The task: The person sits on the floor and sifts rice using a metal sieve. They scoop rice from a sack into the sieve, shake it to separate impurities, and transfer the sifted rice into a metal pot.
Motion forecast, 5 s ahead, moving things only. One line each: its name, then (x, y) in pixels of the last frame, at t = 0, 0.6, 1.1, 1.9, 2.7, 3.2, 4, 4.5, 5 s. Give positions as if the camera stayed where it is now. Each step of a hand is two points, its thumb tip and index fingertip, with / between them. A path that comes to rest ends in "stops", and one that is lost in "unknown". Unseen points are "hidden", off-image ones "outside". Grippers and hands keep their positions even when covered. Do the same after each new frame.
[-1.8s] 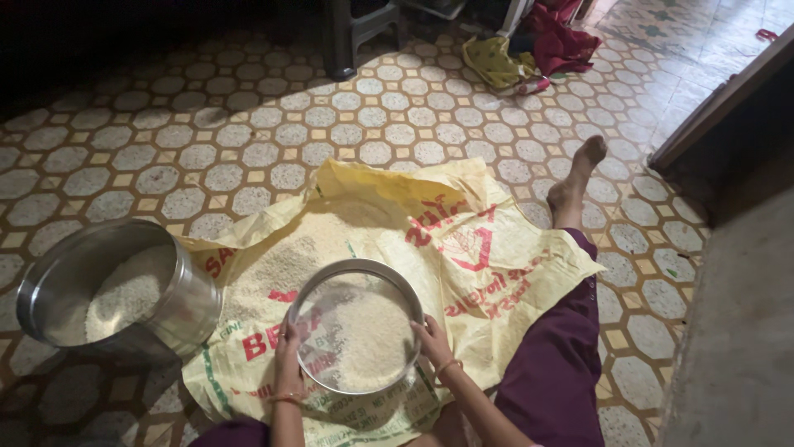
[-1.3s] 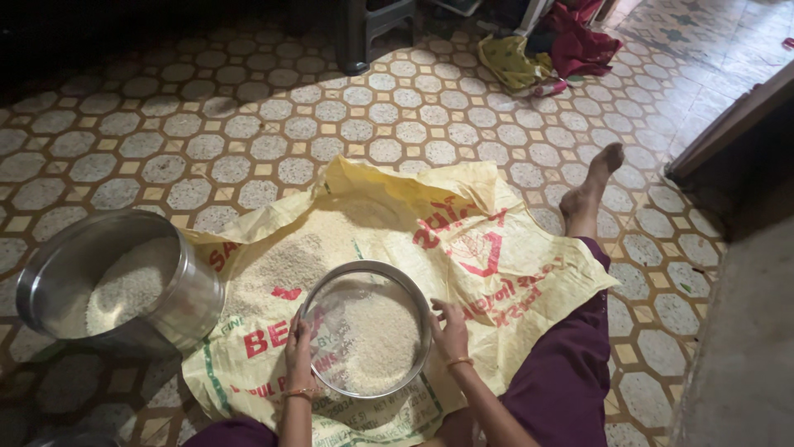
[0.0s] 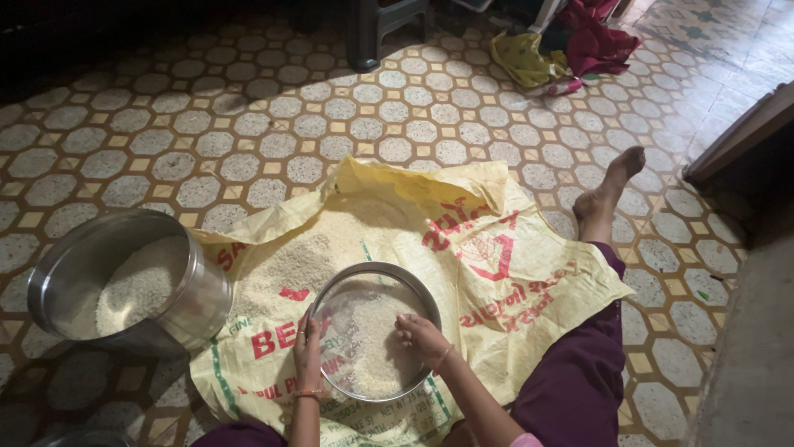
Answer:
right hand: (400, 317)/(397, 322) (407, 311)/(404, 317) (391, 300)/(393, 313) (372, 295)/(375, 291) (459, 244)/(455, 248) (394, 363)/(390, 362) (369, 379)/(367, 376) (366, 375)/(368, 371) (405, 338)/(411, 325)

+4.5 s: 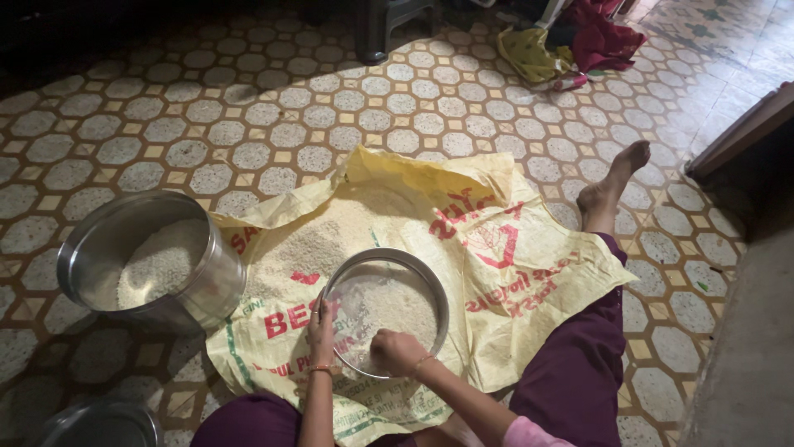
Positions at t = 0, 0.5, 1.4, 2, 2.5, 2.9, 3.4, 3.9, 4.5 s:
right hand: (377, 356)/(378, 352) (414, 321)/(420, 309) (405, 332)/(400, 330) (391, 312)/(387, 310) (392, 316)/(391, 314) (394, 316)/(392, 320) (394, 316)/(393, 318) (394, 315)/(395, 320) (396, 316)/(391, 315)

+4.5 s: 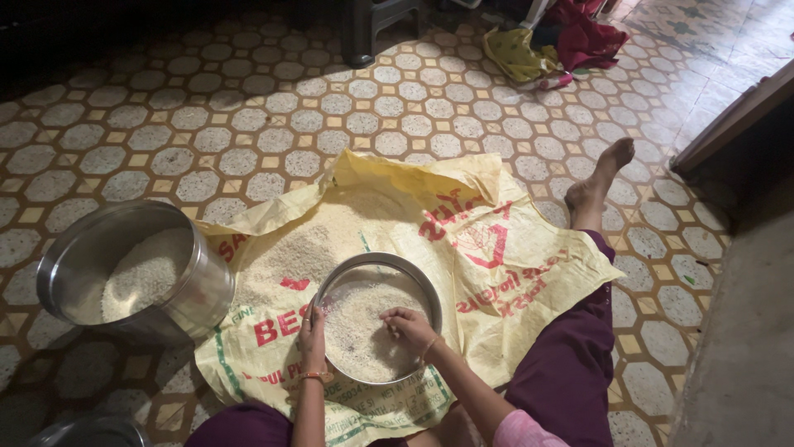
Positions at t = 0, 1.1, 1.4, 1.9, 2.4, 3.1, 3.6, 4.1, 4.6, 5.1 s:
round metal sieve: (377, 319) (376, 318) (377, 320) (365, 284) (385, 314) (401, 319) (377, 324) (380, 326) stops
left hand: (317, 310)/(316, 302) (317, 309)/(318, 300) (317, 309)/(316, 301) (324, 316)/(307, 305) (322, 302)/(313, 285) (353, 331)/(329, 299) (322, 312)/(319, 308) (325, 320)/(318, 308) stops
right hand: (386, 321)/(381, 320) (365, 325)/(379, 289) (346, 370)/(339, 347) (412, 324)/(429, 303) (439, 331)/(436, 315) (449, 320)/(451, 302) (430, 300)/(422, 276) (427, 286)/(425, 276) (400, 341)/(394, 322) (364, 349)/(352, 316)

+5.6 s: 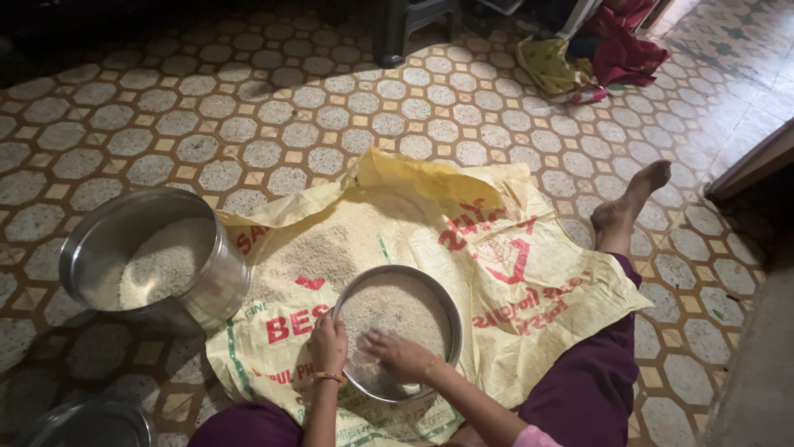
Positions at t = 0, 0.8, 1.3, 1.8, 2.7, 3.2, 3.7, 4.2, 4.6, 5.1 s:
right hand: (377, 367)/(356, 343) (399, 365)/(387, 334) (409, 366)/(396, 334) (400, 372)/(403, 343) (380, 386)/(381, 375) (395, 382)/(391, 362) (398, 371)/(388, 336) (387, 358)/(380, 325) (375, 351)/(366, 321) (364, 356)/(350, 324)

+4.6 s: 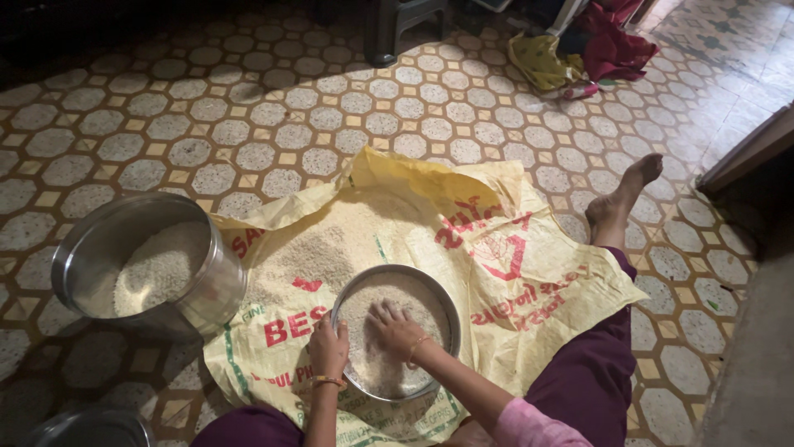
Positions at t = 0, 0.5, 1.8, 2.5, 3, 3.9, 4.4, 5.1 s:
right hand: (375, 351)/(364, 321) (364, 357)/(348, 325) (364, 351)/(350, 313) (373, 375)/(364, 344) (376, 380)/(382, 337) (393, 383)/(415, 375) (385, 377)/(399, 344) (374, 366)/(375, 328)

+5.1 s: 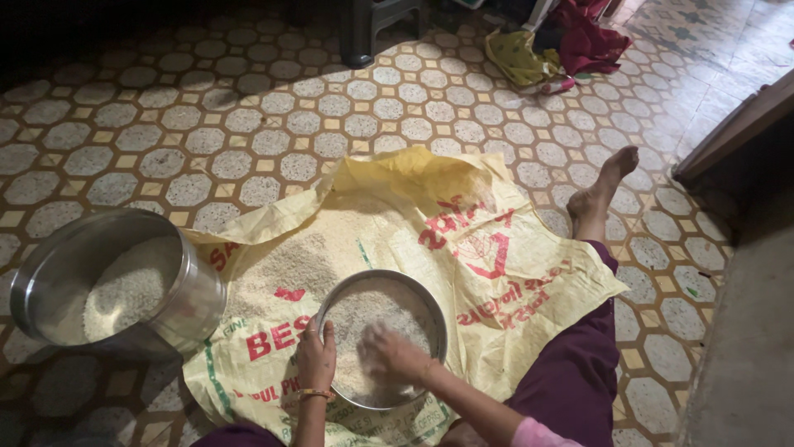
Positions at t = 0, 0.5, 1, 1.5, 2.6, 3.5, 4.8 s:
left hand: (329, 321)/(315, 316) (330, 319)/(315, 315) (320, 315)/(318, 315) (314, 313)/(312, 311) (275, 322)/(313, 300) (319, 321)/(316, 313) (320, 326)/(315, 315)
right hand: (362, 373)/(361, 334) (361, 383)/(354, 341) (349, 382)/(336, 345) (329, 368)/(320, 335) (348, 316)/(359, 286) (360, 312)/(356, 301) (437, 337)/(450, 316)

